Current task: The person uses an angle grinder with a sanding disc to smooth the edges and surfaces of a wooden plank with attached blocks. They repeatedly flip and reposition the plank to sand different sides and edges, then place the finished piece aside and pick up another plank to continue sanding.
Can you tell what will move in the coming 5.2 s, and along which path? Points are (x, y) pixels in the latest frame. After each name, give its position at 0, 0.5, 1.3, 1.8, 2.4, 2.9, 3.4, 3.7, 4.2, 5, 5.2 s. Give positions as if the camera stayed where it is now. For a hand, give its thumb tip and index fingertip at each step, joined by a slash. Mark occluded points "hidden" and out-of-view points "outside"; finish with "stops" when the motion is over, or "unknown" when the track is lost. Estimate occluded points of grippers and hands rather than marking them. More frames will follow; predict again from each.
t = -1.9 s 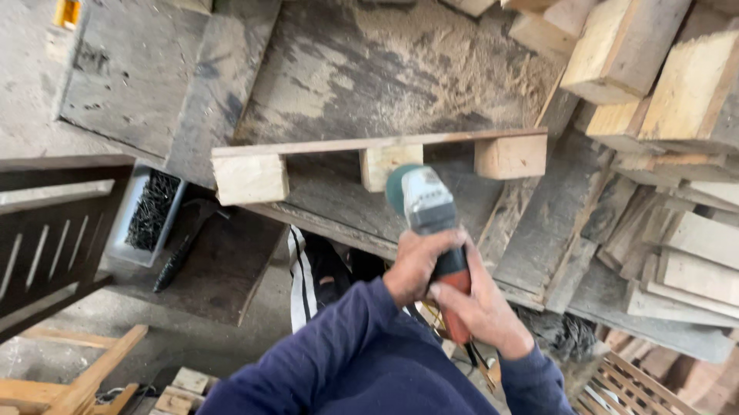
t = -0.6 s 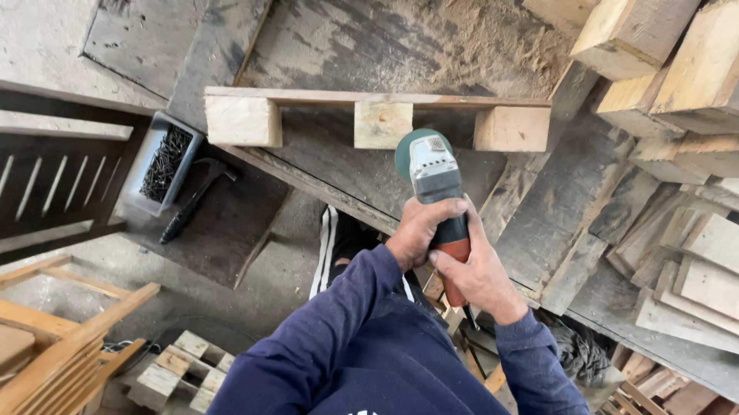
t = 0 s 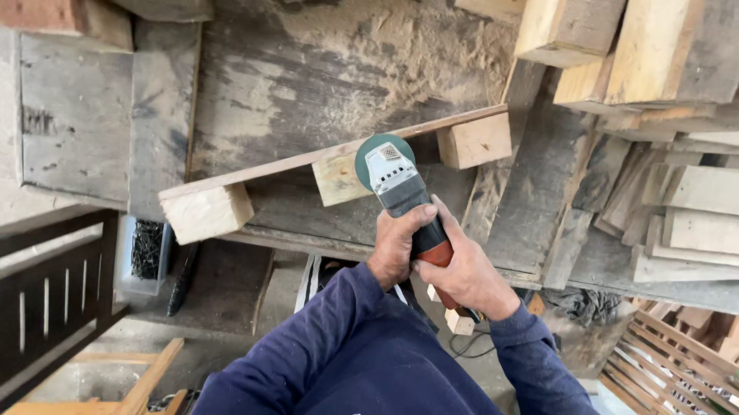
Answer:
angle grinder with sanding disc: (412, 209) (488, 181) (552, 157) (520, 172) (518, 188) (506, 195) (511, 204) (526, 220) (536, 234) (546, 221) (551, 196)
left hand: (428, 212)/(427, 207) (510, 183)/(504, 180) (574, 161)/(568, 160) (541, 175)/(533, 170) (542, 189)/(534, 183) (529, 201)/(525, 199) (534, 215)/(528, 209) (548, 233)/(543, 228) (557, 243)/(545, 231) (570, 232)/(559, 222) (575, 208)/(567, 206)
right hand: (420, 271)/(437, 202) (484, 234)/(508, 185) (539, 204)/(569, 164) (519, 222)/(538, 176) (517, 237)/(530, 190) (506, 247)/(523, 204) (511, 263)/(526, 218) (524, 277)/(542, 226) (535, 288)/(552, 233) (543, 277)/(558, 231) (551, 255)/(563, 211)

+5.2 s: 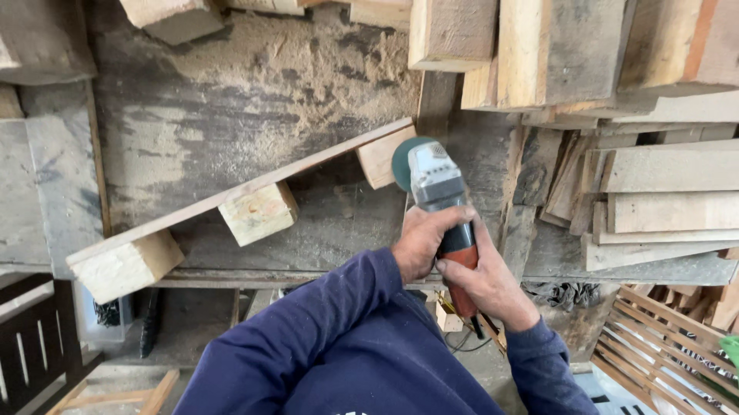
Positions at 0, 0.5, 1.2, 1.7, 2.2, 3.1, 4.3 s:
angle grinder with sanding disc: (446, 204) (446, 202) (448, 181) (429, 207) (441, 192) (448, 186) (456, 226)
left hand: (465, 216)/(464, 212) (470, 211)/(467, 200) (467, 192)/(466, 185) (448, 207)/(446, 200) (464, 203)/(464, 198) (466, 195)/(466, 195) (479, 235)/(479, 228)
right hand: (443, 268)/(465, 216) (444, 264)/(464, 212) (441, 245)/(462, 199) (424, 259)/(447, 198) (437, 256)/(460, 205) (439, 248)/(460, 202) (450, 285)/(482, 229)

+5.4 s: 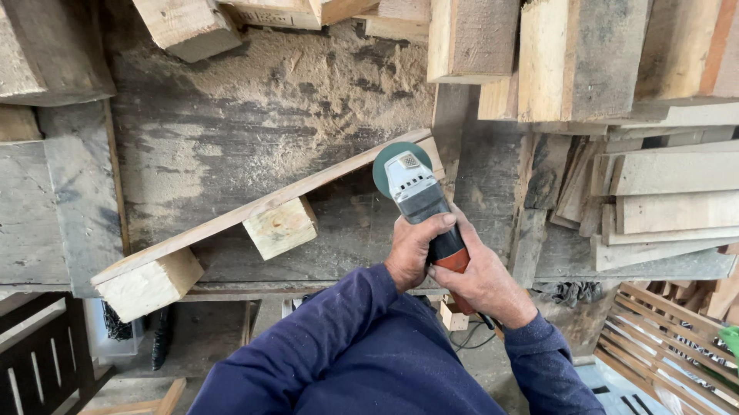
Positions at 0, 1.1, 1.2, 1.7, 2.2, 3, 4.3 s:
angle grinder with sanding disc: (430, 211) (459, 219) (452, 226) (354, 287) (274, 309) (307, 274) (360, 268)
left hand: (447, 215)/(449, 207) (480, 228)/(479, 217) (474, 236)/(474, 225) (374, 298)/(372, 280) (291, 308)/(291, 288) (320, 310)/(315, 267) (302, 338)/(306, 304)
right hand: (432, 269)/(451, 204) (451, 276)/(473, 223) (447, 284)/(471, 231) (369, 347)/(376, 275) (298, 367)/(291, 290) (302, 308)/(313, 272) (349, 278)/(341, 262)

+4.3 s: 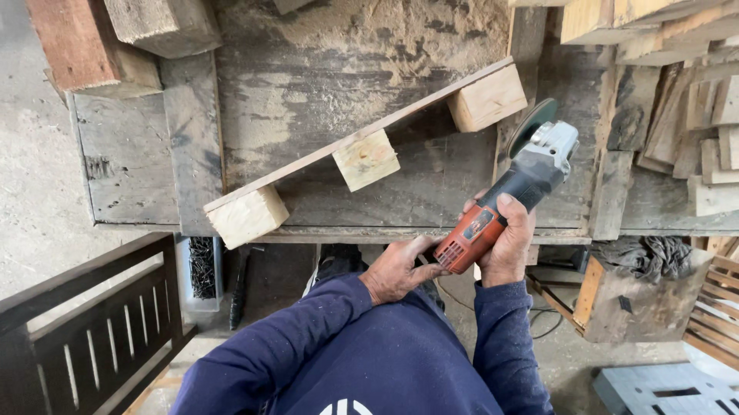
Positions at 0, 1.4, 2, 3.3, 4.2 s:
angle grinder with sanding disc: (515, 190) (524, 206) (514, 193) (514, 195) (572, 217)
wooden plank with three attached blocks: (360, 142) (377, 121) (284, 94) (356, 128) (358, 133)
left hand: (446, 270)/(443, 242) (418, 104)/(396, 103) (223, 110)/(218, 94) (374, 176)/(340, 116) (477, 124)/(454, 50)
right hand: (506, 197)/(489, 191) (518, 211)/(508, 202) (510, 204)/(502, 190) (503, 214)/(493, 201) (563, 231)/(557, 216)

